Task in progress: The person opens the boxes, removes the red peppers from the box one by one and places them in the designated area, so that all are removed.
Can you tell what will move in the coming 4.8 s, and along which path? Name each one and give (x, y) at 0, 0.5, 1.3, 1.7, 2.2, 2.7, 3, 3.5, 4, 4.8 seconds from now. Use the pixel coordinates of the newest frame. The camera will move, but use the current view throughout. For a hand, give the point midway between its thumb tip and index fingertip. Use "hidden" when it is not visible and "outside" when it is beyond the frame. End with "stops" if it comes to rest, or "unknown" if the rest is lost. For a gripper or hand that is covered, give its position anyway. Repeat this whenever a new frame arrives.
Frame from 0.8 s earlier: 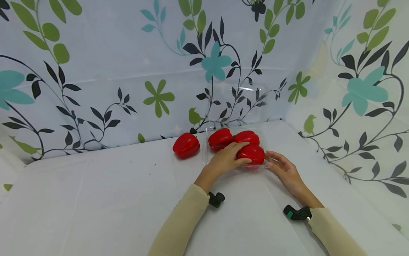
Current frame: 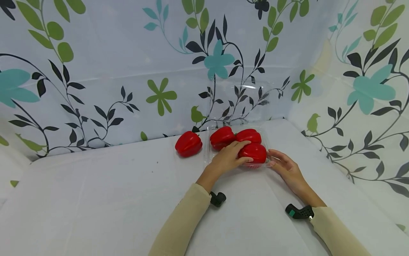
red bell pepper: (252, 154) (252, 154) (252, 151) (251, 151) (251, 149) (251, 148) (253, 148) (253, 148) (248, 147) (242, 148)
left hand: (247, 151) (246, 150) (246, 147) (246, 146) (244, 143) (244, 143) (245, 144) (246, 146) (242, 146) (233, 146)

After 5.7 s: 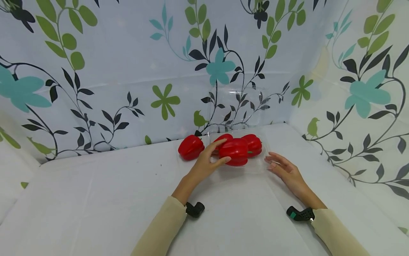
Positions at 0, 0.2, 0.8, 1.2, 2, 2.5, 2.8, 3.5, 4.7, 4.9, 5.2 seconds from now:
red bell pepper: (233, 152) (231, 152) (226, 153) (220, 153) (209, 154) (203, 154) (197, 153) (189, 158) (190, 163) stops
left hand: (225, 149) (223, 149) (217, 150) (212, 151) (202, 152) (194, 153) (187, 152) (180, 156) (182, 161) stops

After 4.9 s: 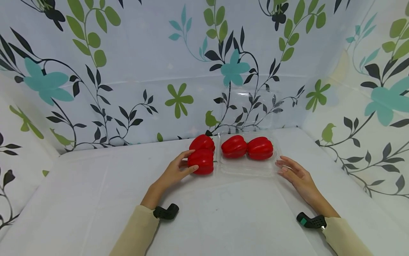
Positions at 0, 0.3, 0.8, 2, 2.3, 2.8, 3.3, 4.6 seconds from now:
left hand: (193, 159) (191, 157) (191, 159) (189, 156) (188, 154) (188, 151) (186, 146) (206, 151)

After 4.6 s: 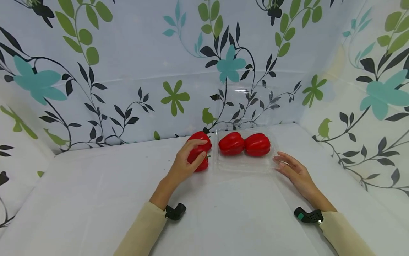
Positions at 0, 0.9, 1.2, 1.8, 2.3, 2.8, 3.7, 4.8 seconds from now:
left hand: (203, 149) (225, 149) (229, 150) (232, 148) (234, 144) stops

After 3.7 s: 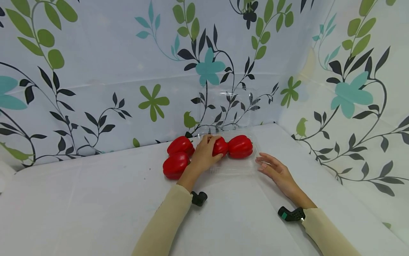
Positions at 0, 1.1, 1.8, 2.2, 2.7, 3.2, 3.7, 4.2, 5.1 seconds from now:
red bell pepper: (217, 147) (218, 147) (219, 146) (218, 145) (219, 145) (215, 145) (209, 144) (202, 143) (186, 144)
left hand: (218, 146) (218, 147) (218, 145) (218, 145) (218, 146) (214, 146) (209, 145) (202, 144) (186, 144)

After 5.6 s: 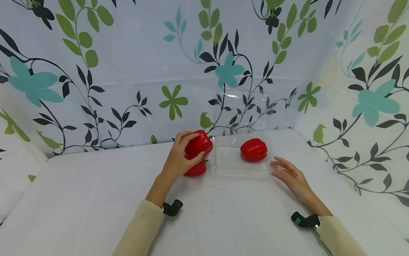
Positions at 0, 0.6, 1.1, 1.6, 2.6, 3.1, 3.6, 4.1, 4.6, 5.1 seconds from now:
red bell pepper: (198, 144) (193, 143) (183, 140) (177, 142) (170, 150) stops
left hand: (197, 145) (192, 142) (184, 140) (177, 141) (169, 147) (169, 148) (169, 147) (168, 145) (168, 143) (170, 140)

